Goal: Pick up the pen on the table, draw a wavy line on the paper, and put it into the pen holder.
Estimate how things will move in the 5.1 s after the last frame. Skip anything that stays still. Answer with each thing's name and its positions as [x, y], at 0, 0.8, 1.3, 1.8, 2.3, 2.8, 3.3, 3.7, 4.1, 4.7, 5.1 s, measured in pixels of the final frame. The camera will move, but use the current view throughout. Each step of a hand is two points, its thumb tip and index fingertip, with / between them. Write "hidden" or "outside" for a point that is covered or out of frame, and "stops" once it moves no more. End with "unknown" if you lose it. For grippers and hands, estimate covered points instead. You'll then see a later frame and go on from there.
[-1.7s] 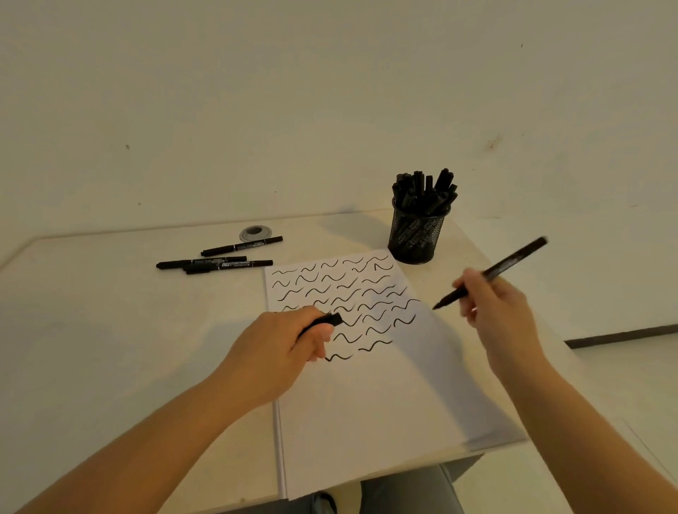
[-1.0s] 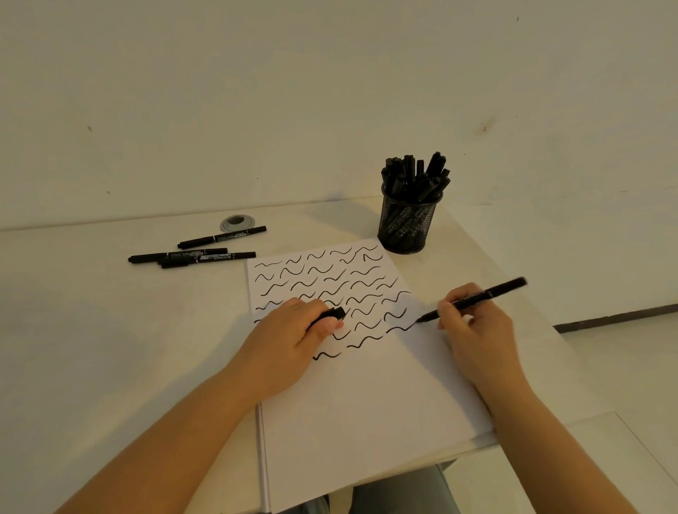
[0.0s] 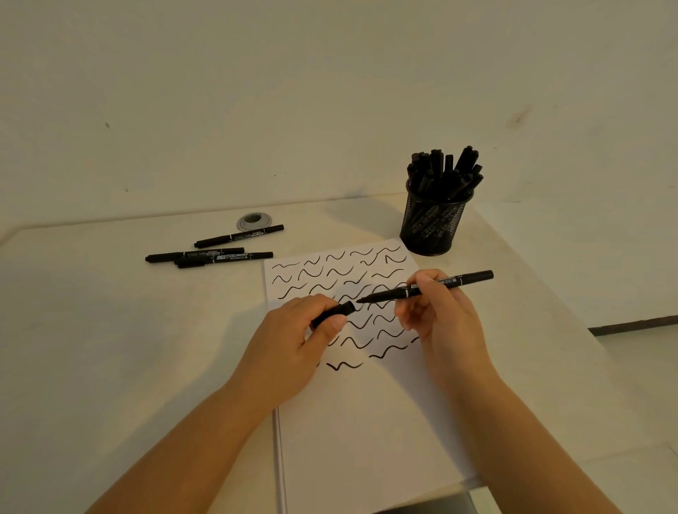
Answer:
black marker pen: [426, 287] [391, 307] [345, 276] [378, 221] [457, 138] hidden hidden hidden hidden hidden hidden
black marker pen: [225, 259] [225, 259] [225, 259] [223, 259] [230, 256] [277, 240] [305, 240] [328, 287] [333, 309] [362, 326] [332, 365]
left hand: [345, 311]/[347, 320] [345, 319]/[350, 342] [316, 286]/[321, 314] [238, 253]/[243, 246] [223, 252]/[223, 249] [265, 242]/[269, 243] [293, 255]/[297, 260] [309, 309]/[321, 315] [297, 336]/[298, 360] [241, 322]/[248, 351] [259, 338]/[278, 337]
right hand: [415, 274]/[408, 285] [371, 311]/[375, 311] [342, 293]/[346, 291] [366, 203]/[374, 182] [458, 130]/[475, 95] [426, 163]/[427, 145] [419, 182]/[419, 171] [349, 260]/[324, 271] [313, 298]/[298, 329] [335, 320]/[333, 346] [301, 364]/[299, 376]

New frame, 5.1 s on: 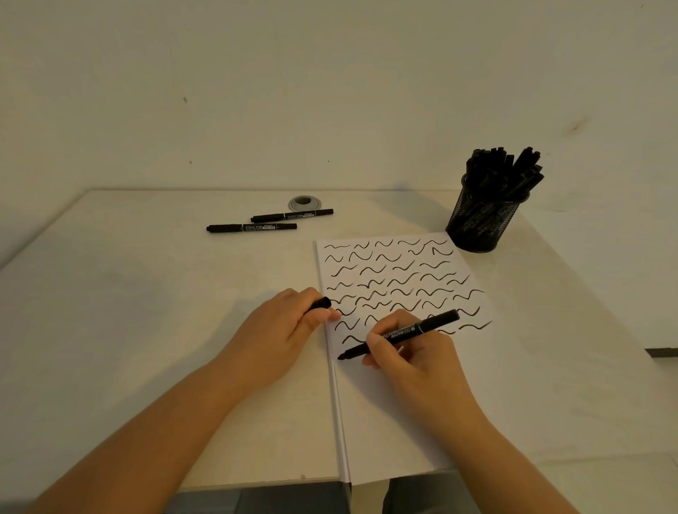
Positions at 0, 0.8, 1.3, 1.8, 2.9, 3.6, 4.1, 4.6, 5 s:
black marker pen: [399, 336] [410, 262] [399, 280] [363, 293] [353, 256] [536, 124] [520, 142] hidden hidden
black marker pen: [292, 215] [292, 215] [292, 215] [292, 215] [292, 215] [298, 216] [311, 207] [358, 203] [387, 209]
left hand: [328, 306]/[335, 311] [328, 308]/[334, 306] [330, 317]/[340, 312] [324, 303]/[323, 328] [334, 245]/[338, 256] [298, 211]/[295, 205] [311, 204]/[308, 205] [357, 199]/[357, 203] [381, 210]/[386, 214]
right hand: [367, 334]/[363, 344] [395, 251]/[391, 264] [391, 271]/[381, 281] [352, 291]/[352, 297] [343, 273]/[351, 261] [535, 112]/[572, 78] [521, 140]/[549, 98] [484, 175]/[485, 162] [458, 184]/[454, 176]

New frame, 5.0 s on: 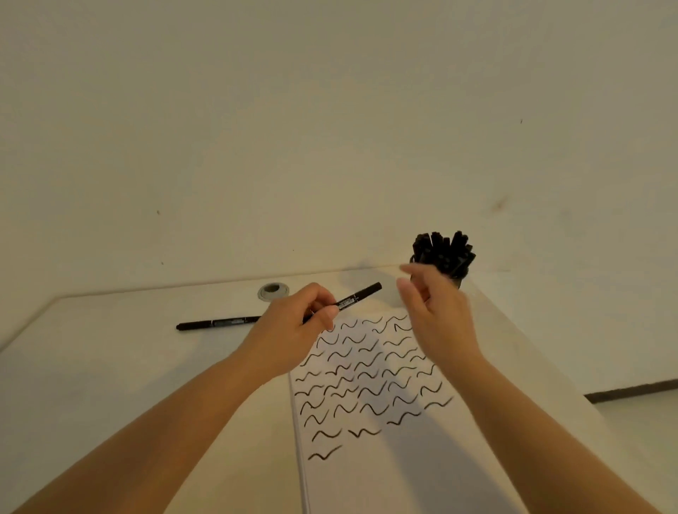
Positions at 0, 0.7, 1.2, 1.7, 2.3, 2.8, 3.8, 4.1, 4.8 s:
black marker pen: [340, 304] [398, 396] [411, 418] [414, 423] [396, 358] [382, 378] [337, 366] [335, 368] [403, 286]
left hand: [335, 305]/[339, 310] [357, 416]/[366, 452] [322, 403]/[330, 417] [318, 401]/[328, 415] [320, 406]/[325, 405] [323, 408]/[328, 414] [306, 386]/[311, 399] [306, 380]/[309, 394] [227, 316]/[225, 315]
right hand: [398, 277]/[396, 268] [386, 372]/[367, 407] [383, 413]/[382, 423] [386, 421]/[387, 439] [383, 342]/[374, 357] [375, 361]/[371, 377] [336, 378]/[346, 403] [327, 390]/[318, 376] [398, 276]/[403, 267]

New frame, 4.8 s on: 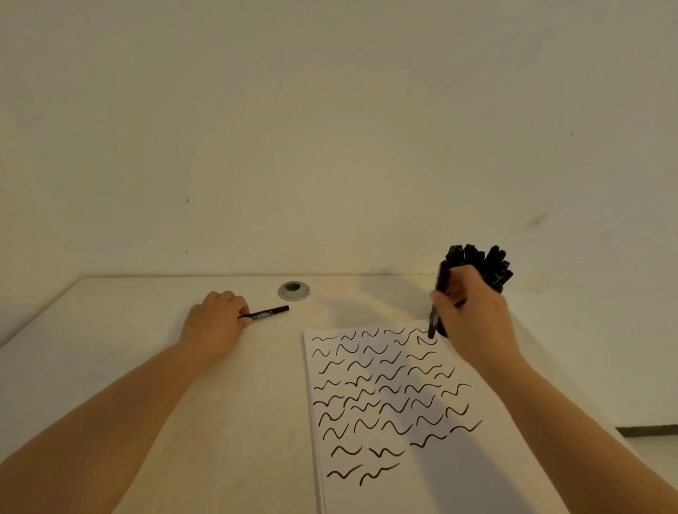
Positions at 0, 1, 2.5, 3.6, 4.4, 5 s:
black marker pen: [248, 316] [368, 330] [569, 380] [525, 434] [467, 399] [438, 409]
left hand: [247, 311]/[245, 309] [352, 346]/[367, 359] [354, 396]/[348, 441] [379, 410]/[392, 433] [392, 418]/[390, 416] [394, 424]/[395, 421]
right hand: [431, 288]/[437, 280] [472, 281]/[476, 260] [545, 349]/[531, 371] [479, 417]/[483, 435] [447, 376]/[439, 392] [419, 394]/[424, 407]

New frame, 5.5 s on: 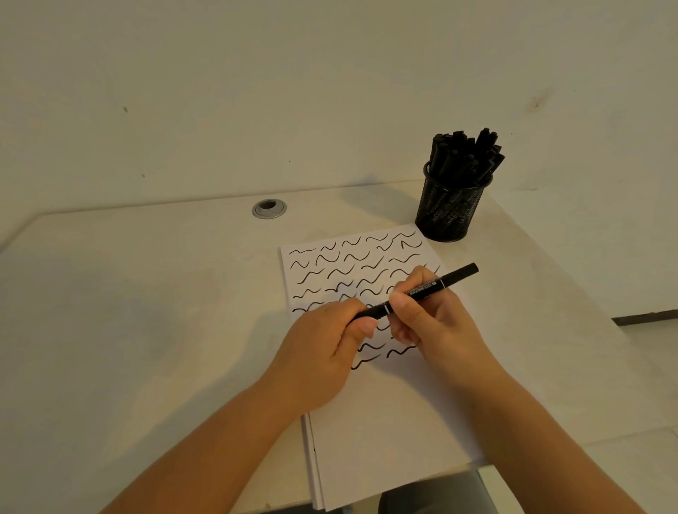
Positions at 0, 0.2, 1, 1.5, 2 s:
black marker pen: [409, 297] [411, 291] [427, 219] [572, 133] [501, 156]
left hand: [371, 314]/[369, 330] [366, 302]/[371, 317] [440, 213]/[439, 207] [464, 212]/[427, 171] [482, 197]/[438, 152]
right hand: [391, 296]/[396, 301] [393, 291]/[392, 295] [417, 240]/[410, 232] [597, 108]/[626, 87] [504, 146]/[526, 118]

